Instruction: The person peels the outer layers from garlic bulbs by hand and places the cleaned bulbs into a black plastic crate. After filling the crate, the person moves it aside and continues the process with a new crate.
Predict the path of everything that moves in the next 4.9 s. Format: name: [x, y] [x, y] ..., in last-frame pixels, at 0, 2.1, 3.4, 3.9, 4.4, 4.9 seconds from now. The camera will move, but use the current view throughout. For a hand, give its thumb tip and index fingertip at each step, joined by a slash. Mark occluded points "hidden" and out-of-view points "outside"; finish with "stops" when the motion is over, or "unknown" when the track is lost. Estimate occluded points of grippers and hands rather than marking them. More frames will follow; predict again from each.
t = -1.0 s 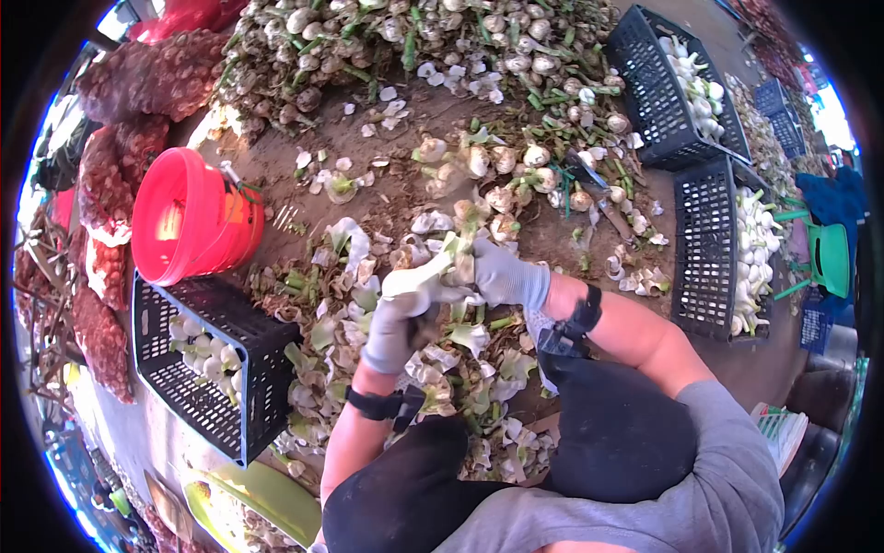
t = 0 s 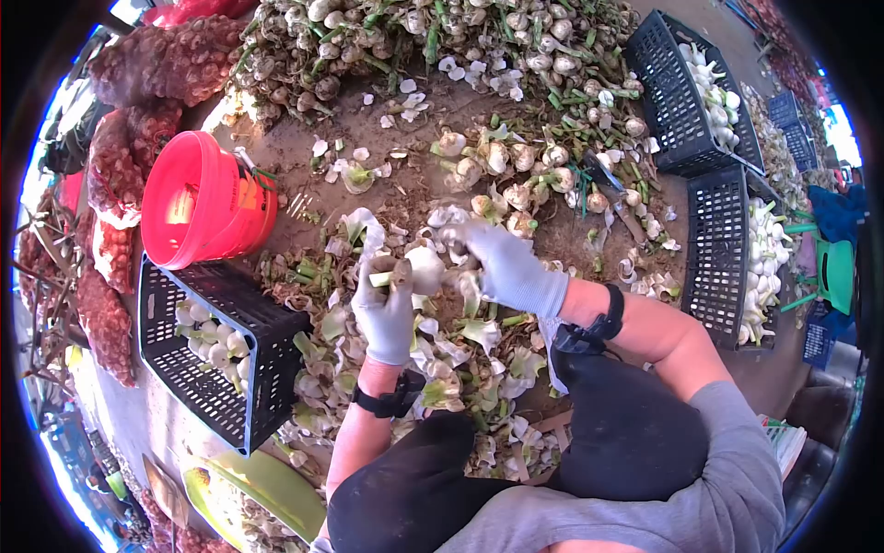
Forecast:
garlic bulb: [421, 270] [705, 83] hidden hidden hidden hidden
garlic bulb: [521, 224] hidden [451, 248] [448, 254] [446, 244] [430, 266]
left hand: [403, 263]/[399, 266] [400, 295]/[395, 270] [475, 272]/[439, 229] [410, 244]/[452, 240] [444, 252]/[436, 238] [411, 284]/[447, 240]
right hand: [466, 264]/[450, 236] [712, 85]/[687, 72] [457, 250]/[452, 224] [486, 257]/[465, 230] [476, 268]/[463, 253] [497, 199]/[475, 190]

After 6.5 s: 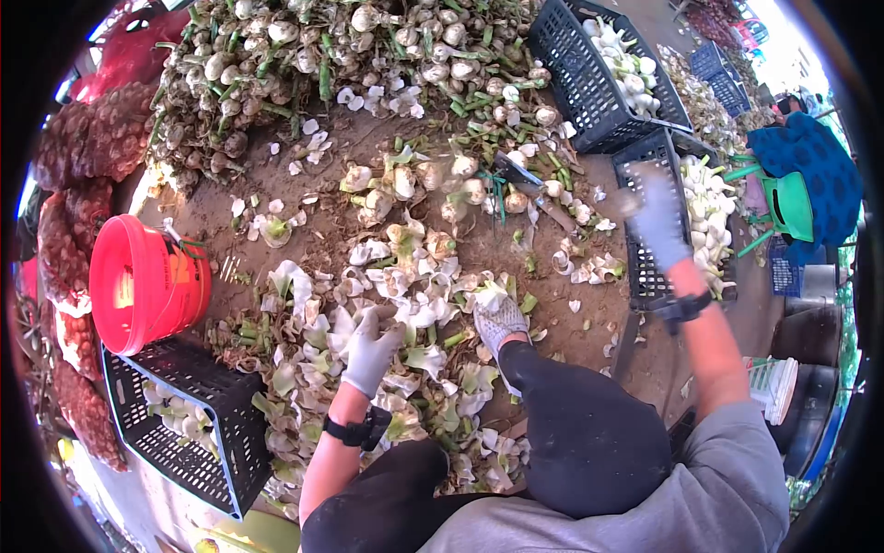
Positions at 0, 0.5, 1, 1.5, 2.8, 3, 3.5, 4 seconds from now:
garlic bulb: [441, 246] [385, 277] [371, 296] [377, 298] [414, 290] [420, 288] [420, 288] [410, 278]
left hand: [401, 326]/[396, 313] [404, 306]/[358, 261] [386, 319]/[356, 289] [390, 317]/[360, 290] [362, 295]/[374, 303] [363, 313]/[368, 318] [380, 326]/[362, 289] [386, 329]/[362, 285]
right hand: [627, 191]/[628, 164] [402, 246]/[395, 246] [381, 274]/[370, 276] [390, 293]/[383, 292] [422, 282]/[406, 271] [468, 311]/[434, 292] [439, 277]/[420, 257] [426, 301]/[402, 280]

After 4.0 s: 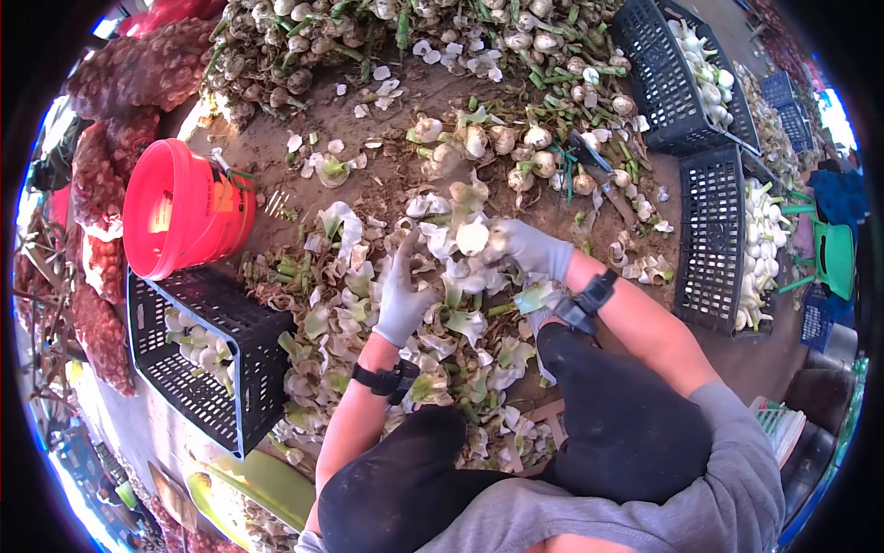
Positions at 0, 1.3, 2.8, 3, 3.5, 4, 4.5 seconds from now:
garlic bulb: [472, 238] [453, 257] hidden hidden hidden hidden hidden
garlic bulb: [521, 178] [533, 194] [483, 203] [441, 236] [437, 247] [436, 239] [446, 256]
left hand: [437, 286]/[420, 237] [424, 279]/[427, 261] [464, 257]/[427, 208] [466, 256]/[433, 218] [428, 239]/[441, 235] [421, 240]/[403, 215] [417, 286]/[426, 266]
right hand: [482, 264]/[461, 239] [540, 192]/[534, 185] [504, 186]/[496, 190] [482, 211]/[460, 210] [462, 243]/[449, 211] [460, 240]/[447, 234] [520, 178]/[510, 170]

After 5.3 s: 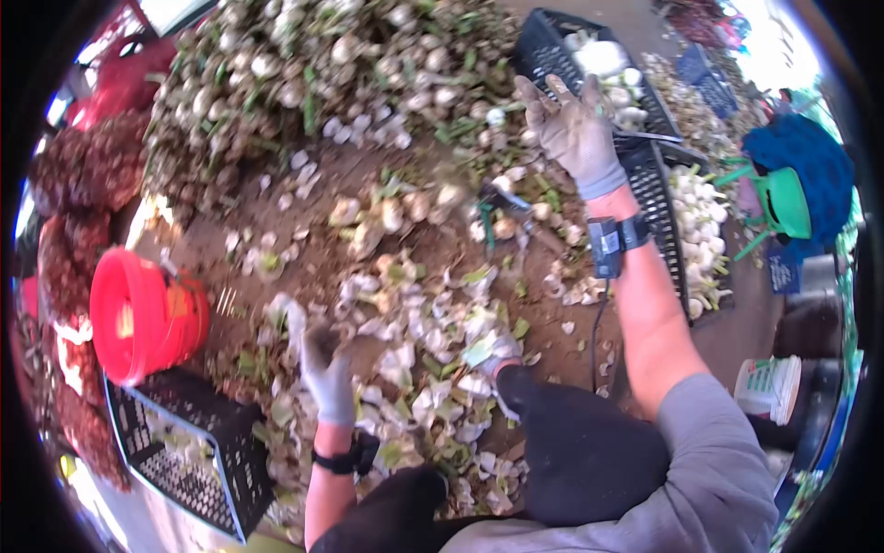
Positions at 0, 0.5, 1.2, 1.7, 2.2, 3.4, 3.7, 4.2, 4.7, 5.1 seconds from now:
garlic bulb: hidden hidden [351, 342] [346, 337] [351, 340] [407, 333] [692, 201] hidden hidden hidden
garlic bulb: [504, 228] [504, 228] [504, 228] [504, 228] [504, 228] [504, 228] [504, 228] [449, 271] [379, 327] [368, 332]
left hand: [346, 346]/[331, 325] [357, 352]/[345, 331] [371, 350]/[338, 326] [343, 340]/[340, 328] [328, 331]/[355, 329] [396, 353]/[374, 319] [379, 361]/[373, 348] [398, 362]/[395, 347] [384, 348]/[366, 314] [384, 353]/[354, 319]
right hand: [591, 78]/[541, 77] [399, 309]/[374, 301] [359, 325]/[351, 329] [386, 321]/[372, 308] [380, 334]/[361, 320] [419, 348]/[386, 314] [687, 210]/[691, 190] [502, 233]/[492, 219] [393, 323]/[377, 296] [376, 312]/[371, 314]

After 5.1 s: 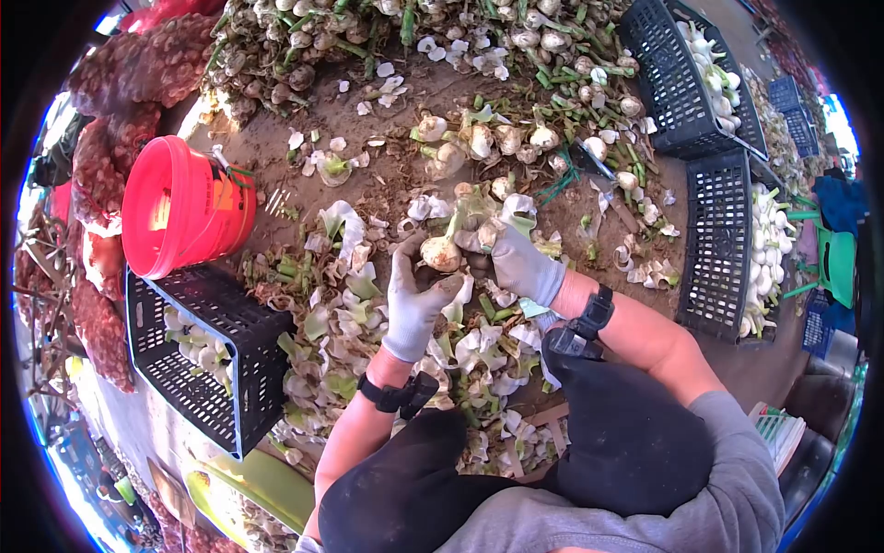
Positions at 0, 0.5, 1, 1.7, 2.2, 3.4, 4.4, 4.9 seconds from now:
garlic bulb: [441, 254] [439, 265] [435, 264] [436, 264] [438, 260] [449, 229] [525, 237] hidden
left hand: [457, 280]/[430, 236] [438, 287]/[422, 247] [440, 283]/[425, 248] [419, 270]/[429, 255] [420, 261]/[411, 233] [424, 254]/[422, 244] [487, 265]/[497, 246] [479, 282]/[478, 268]
right hand: [460, 233]/[451, 235] [449, 246]/[435, 246] [455, 245]/[441, 255] [473, 255]/[450, 239] [471, 260]/[457, 254] [462, 270]/[477, 214] [537, 252]/[531, 225] [669, 200]/[659, 177]

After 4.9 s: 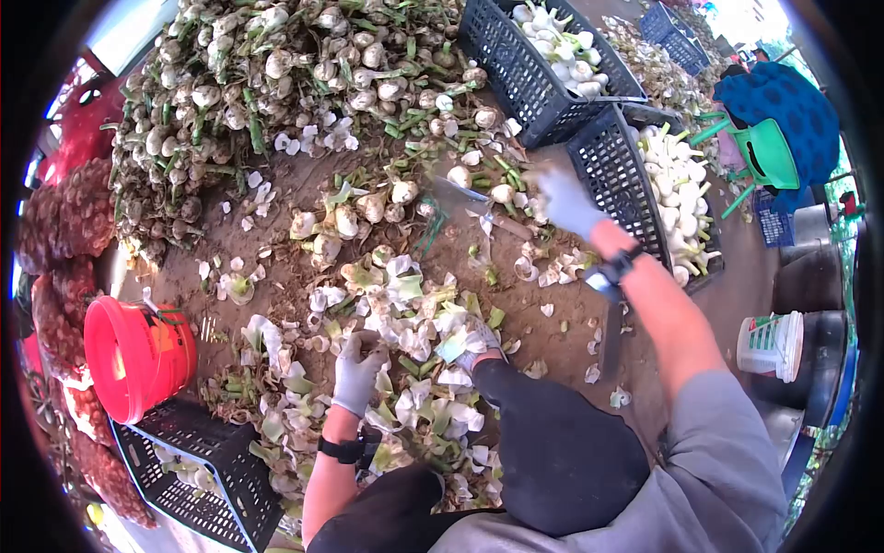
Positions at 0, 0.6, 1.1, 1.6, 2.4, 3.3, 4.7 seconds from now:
garlic bulb: [503, 194] [384, 301] [331, 348] [326, 357] [314, 357] [316, 354] [593, 169]
left hand: [382, 352]/[379, 339] [390, 337]/[339, 289] [350, 357]/[319, 337] [335, 366]/[312, 347] [288, 358]/[320, 345] [299, 352]/[298, 355] [376, 377]/[357, 345]
right hand: [545, 196]/[528, 178] [393, 269]/[374, 289] [330, 333]/[335, 341] [354, 339]/[338, 339] [334, 350]/[322, 339] [384, 330]/[363, 297] [597, 179]/[589, 151]

